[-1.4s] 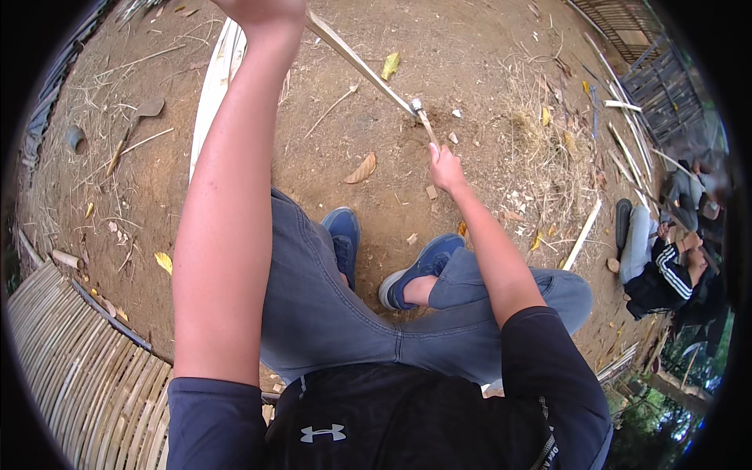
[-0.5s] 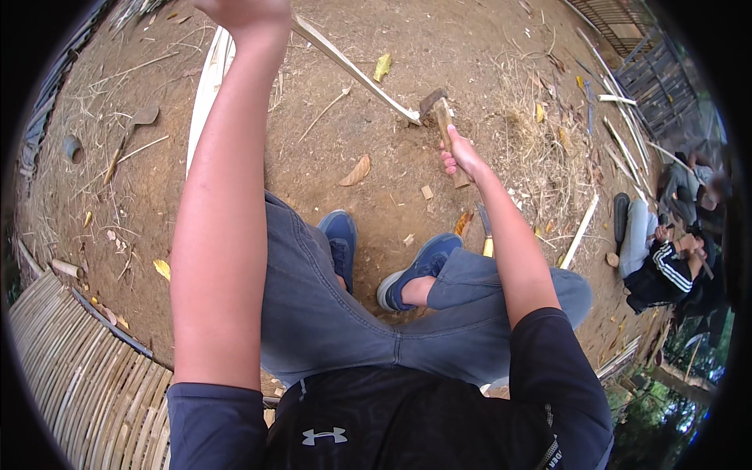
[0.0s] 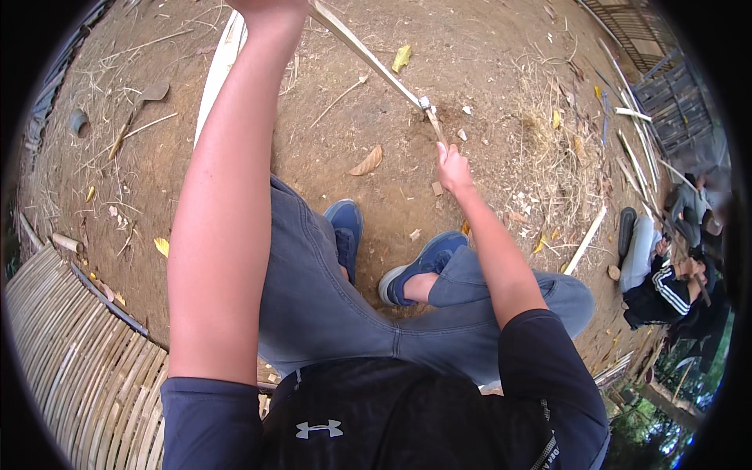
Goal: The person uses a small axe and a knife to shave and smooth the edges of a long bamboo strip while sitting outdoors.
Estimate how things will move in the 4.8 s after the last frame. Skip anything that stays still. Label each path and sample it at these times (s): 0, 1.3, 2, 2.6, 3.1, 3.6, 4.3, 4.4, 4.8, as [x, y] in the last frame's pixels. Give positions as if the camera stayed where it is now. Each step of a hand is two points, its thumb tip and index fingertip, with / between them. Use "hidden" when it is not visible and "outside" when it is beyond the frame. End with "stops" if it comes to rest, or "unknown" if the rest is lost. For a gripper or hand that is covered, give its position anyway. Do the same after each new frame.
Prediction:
small axe with wooden handle: [435, 123] [449, 102] [455, 100] [446, 144] [462, 159] [451, 140] [464, 161] [479, 163] [549, 177]
right hand: [440, 145]/[449, 154] [446, 121]/[447, 133] [458, 118]/[450, 134] [449, 156]/[442, 172] [457, 167]/[450, 181] [439, 161]/[440, 171] [457, 177]/[467, 182] [468, 182]/[483, 184] [564, 193]/[569, 181]

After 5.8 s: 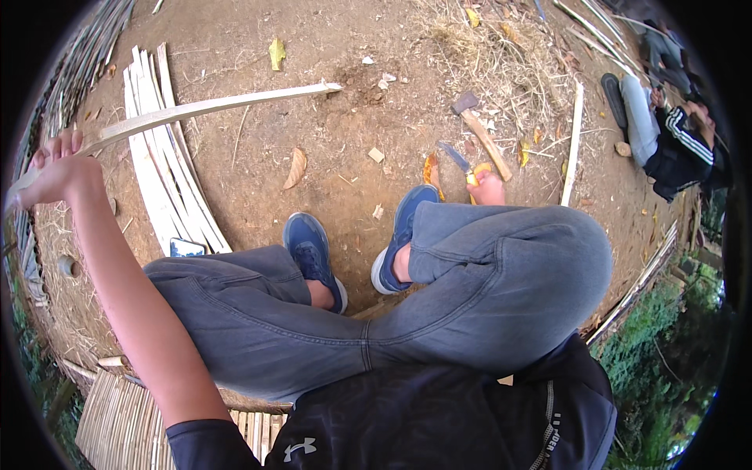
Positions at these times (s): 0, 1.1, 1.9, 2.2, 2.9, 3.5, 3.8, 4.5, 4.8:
long bamboo strip: [147, 121] [77, 97] [130, 100] [136, 102] [135, 110] [136, 113] [138, 108] [135, 113] [134, 112]
knife with yellow handle: [463, 166] [473, 53] [305, 91] [309, 90] [320, 94] [315, 95] [327, 91] [323, 93] [316, 91]
right hand: [468, 185]/[479, 181] [465, 69]/[467, 80] [319, 106]/[329, 110] [319, 106]/[328, 108] [327, 110]/[333, 111] [336, 109]/[338, 111] [336, 104]/[338, 105] [340, 105]/[340, 106] [333, 104]/[336, 106]

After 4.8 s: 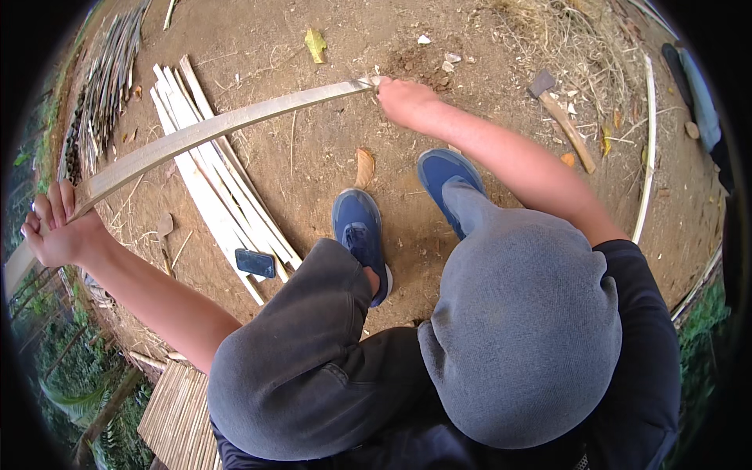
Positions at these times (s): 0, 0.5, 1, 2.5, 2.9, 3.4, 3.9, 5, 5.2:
long bamboo strip: [159, 150] [159, 151] [155, 158] [155, 155] [156, 157] [153, 166] [162, 155] [161, 158] [159, 162]
knife with yellow handle: [370, 85] [386, 85] [369, 87] [393, 81] [391, 82] [396, 74] [390, 80] [383, 86] [389, 87]
left hand: [29, 222]/[42, 224] [29, 222]/[42, 225] [32, 218]/[44, 225] [41, 209]/[52, 231] [45, 200]/[54, 225] [42, 215]/[54, 240] [50, 202]/[58, 226] stops
right hand: [392, 96]/[396, 97] [403, 92]/[404, 95] [398, 100]/[401, 102] [419, 101]/[417, 100] [416, 98]/[413, 94] [405, 91]/[418, 98] [416, 99]/[417, 93] [401, 107]/[402, 107] [405, 112]/[408, 104]

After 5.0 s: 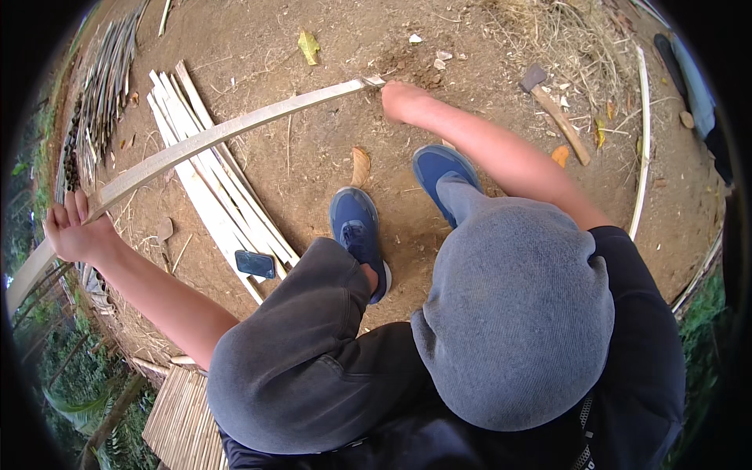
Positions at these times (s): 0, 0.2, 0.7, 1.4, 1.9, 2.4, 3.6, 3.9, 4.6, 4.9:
long bamboo strip: [159, 162] [158, 166] [159, 163] [162, 166] [165, 160] [162, 162] [102, 121] [143, 121] [147, 136] [153, 141]
knife with yellow handle: [375, 85] [381, 85] [376, 84] [376, 83] [389, 83] [384, 83] [412, 70] [420, 67] [413, 70] [403, 77]
right hand: [393, 105]/[395, 104] [397, 109]/[400, 102] [394, 101]/[397, 99] [403, 110]/[403, 106] [407, 106]/[406, 98] [408, 103]/[407, 96] [425, 93]/[434, 86] [424, 90]/[433, 86] [421, 90]/[430, 94] [412, 90]/[421, 97]

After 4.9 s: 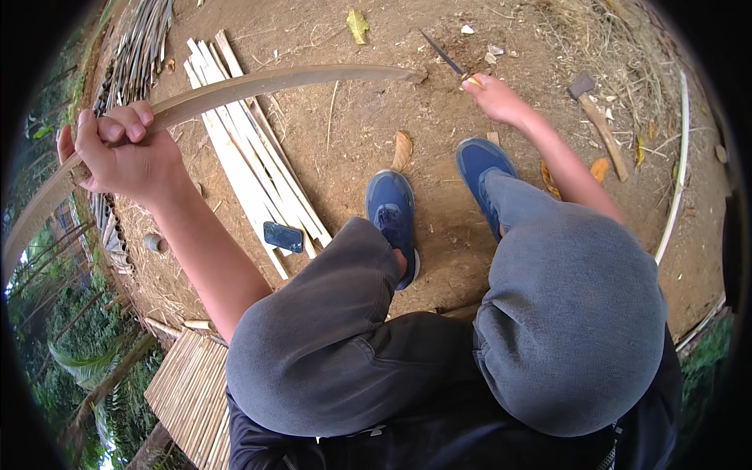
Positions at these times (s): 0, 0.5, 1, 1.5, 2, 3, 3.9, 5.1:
long bamboo strip: [194, 102] [203, 104] [195, 116] [203, 111] [196, 111] [208, 101] [213, 100] [219, 101]
knife with yellow handle: [455, 67] [419, 74] [397, 75] [409, 73] [396, 78] [416, 78] [420, 75] [424, 75]
left hand: [90, 118]/[68, 136] [95, 133]/[84, 146] [106, 124]/[103, 139] [96, 139]/[91, 163] [97, 129]/[100, 139] [96, 125]/[97, 144] [96, 129]/[83, 141] [100, 136]/[93, 153]
right hand: [463, 81]/[471, 89] [427, 97]/[431, 95] [434, 101]/[432, 92] [426, 96]/[431, 93] [411, 97]/[420, 93] [432, 105]/[431, 103] [432, 102]/[436, 99] [440, 98]/[443, 99]

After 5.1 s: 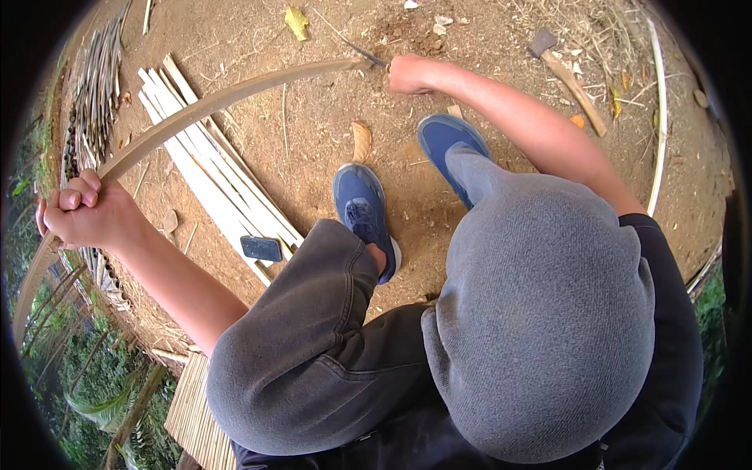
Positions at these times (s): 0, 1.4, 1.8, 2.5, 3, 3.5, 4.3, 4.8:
long bamboo strip: [159, 134] [158, 144] [164, 150] [164, 152] [152, 133] [161, 148] stops
knife with yellow handle: [371, 58] [354, 64] [352, 64] [367, 61] [400, 14] [370, 76] [361, 69] [367, 67]
left hand: [58, 199]/[54, 217] [73, 188]/[69, 210] [83, 191]/[79, 215] [84, 192]/[83, 219] [50, 227]/[61, 189] [60, 213]/[74, 208] stops
right hand: [392, 78]/[396, 78] [383, 86]/[381, 81] [375, 84]/[374, 83] [389, 85]/[389, 81] [398, 35]/[412, 41] [388, 89]/[392, 83] [386, 87]/[386, 87] [389, 93]/[388, 87]

